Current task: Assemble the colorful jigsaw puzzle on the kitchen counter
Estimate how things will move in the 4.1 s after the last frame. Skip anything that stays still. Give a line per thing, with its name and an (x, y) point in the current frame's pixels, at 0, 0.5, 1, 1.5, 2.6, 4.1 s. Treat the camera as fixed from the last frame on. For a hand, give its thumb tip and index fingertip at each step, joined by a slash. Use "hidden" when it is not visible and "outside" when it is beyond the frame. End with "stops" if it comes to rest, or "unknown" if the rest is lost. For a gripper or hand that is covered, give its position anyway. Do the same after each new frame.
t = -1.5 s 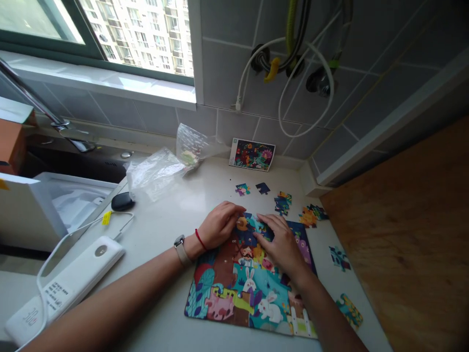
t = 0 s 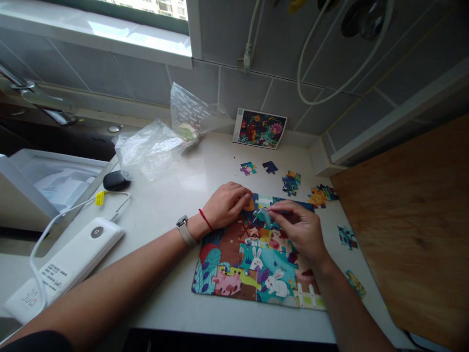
teal jigsaw piece: (265, 216) (272, 208) (263, 212) (264, 212) (311, 217) (288, 229)
left hand: (251, 195)/(252, 200) (258, 215)/(259, 211) (258, 210)/(258, 210) (258, 211)/(261, 202) (257, 212)/(258, 211) (270, 267)/(281, 257)
right hand: (270, 211)/(270, 211) (279, 206)/(279, 195) (268, 215)/(265, 200) (270, 211)/(269, 203) (316, 210)/(316, 206) (293, 220)/(292, 223)

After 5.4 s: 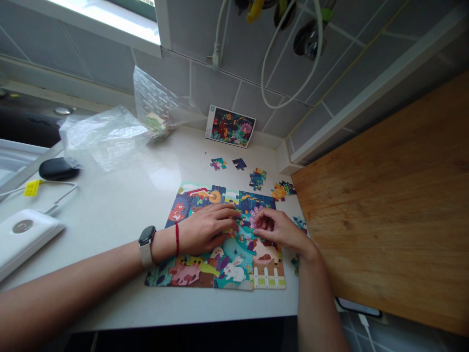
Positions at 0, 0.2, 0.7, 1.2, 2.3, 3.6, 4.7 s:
teal jigsaw piece: (247, 224) (246, 224) (246, 227) (243, 232) (242, 235) (242, 230) (241, 229)
left hand: (229, 235)/(236, 233) (229, 233)/(229, 232) (224, 232)/(241, 223) (228, 229)/(236, 225) (229, 229)/(230, 224) (233, 252)/(234, 224) (233, 234)/(234, 227)

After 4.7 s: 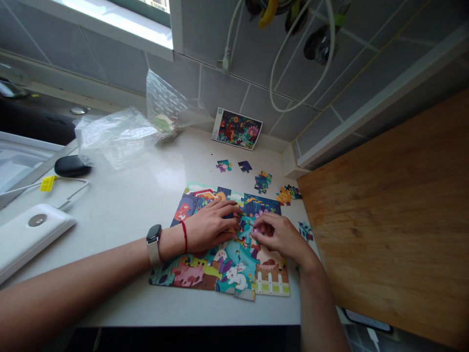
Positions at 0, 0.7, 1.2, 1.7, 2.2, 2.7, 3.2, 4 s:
left hand: (238, 237)/(239, 230) (238, 237)/(239, 231) (237, 247)/(245, 238) (238, 253)/(249, 240) (237, 253)/(249, 242) (237, 234)/(246, 234) (237, 252)/(242, 246) (234, 260)/(244, 245)
right hand: (254, 233)/(254, 231) (255, 233)/(254, 231) (256, 230)/(253, 229) (257, 229)/(256, 233) (259, 220)/(257, 222) (251, 301)/(251, 256) (254, 297)/(248, 260) (252, 291)/(245, 256)

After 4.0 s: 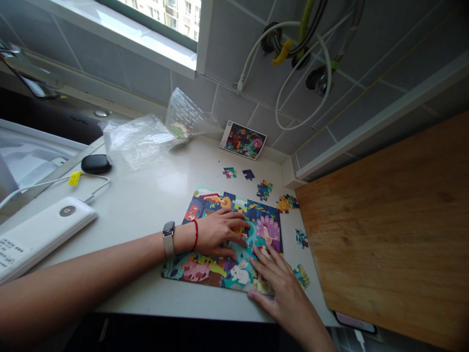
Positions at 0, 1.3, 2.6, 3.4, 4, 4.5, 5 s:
right hand: (252, 291)/(247, 258) (241, 286)/(243, 252) (251, 279)/(257, 249) (250, 259)/(254, 249) (248, 259)/(249, 248) (253, 254)/(248, 247) (249, 261)/(249, 243)

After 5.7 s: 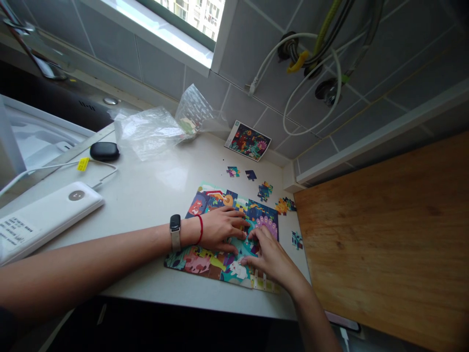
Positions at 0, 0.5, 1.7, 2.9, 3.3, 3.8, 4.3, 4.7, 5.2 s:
left hand: (237, 252)/(246, 239) (237, 252)/(245, 240) (237, 256)/(244, 240) (237, 219)/(241, 218) (238, 221)/(241, 220) (238, 225)/(244, 221) (239, 236)/(249, 223) stops
right hand: (244, 258)/(248, 242) (246, 255)/(247, 242) (259, 244)/(260, 251) (251, 237)/(256, 243) (253, 237)/(256, 242) (263, 229)/(258, 226) stops

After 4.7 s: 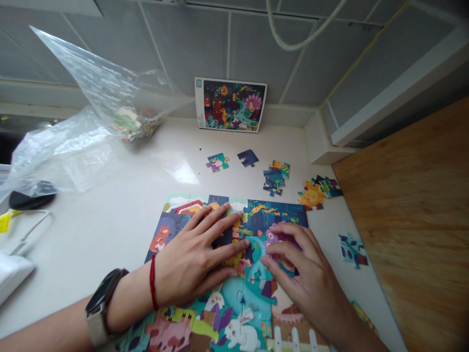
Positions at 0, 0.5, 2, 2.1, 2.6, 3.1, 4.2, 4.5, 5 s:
left hand: (233, 269)/(249, 244) (233, 271)/(249, 244) (216, 263)/(243, 233) (218, 263)/(243, 233) (221, 265)/(242, 238) (230, 263)/(244, 240) (174, 228)/(237, 231) (178, 277)/(247, 265) (215, 300)/(254, 281)
right hand: (270, 252)/(266, 253) (273, 251)/(266, 251) (297, 242)/(294, 242) (296, 241)/(294, 241) (295, 241)/(292, 240) (293, 240)/(291, 242) (270, 349)/(281, 308) (272, 327)/(284, 299) (266, 316)/(277, 293)

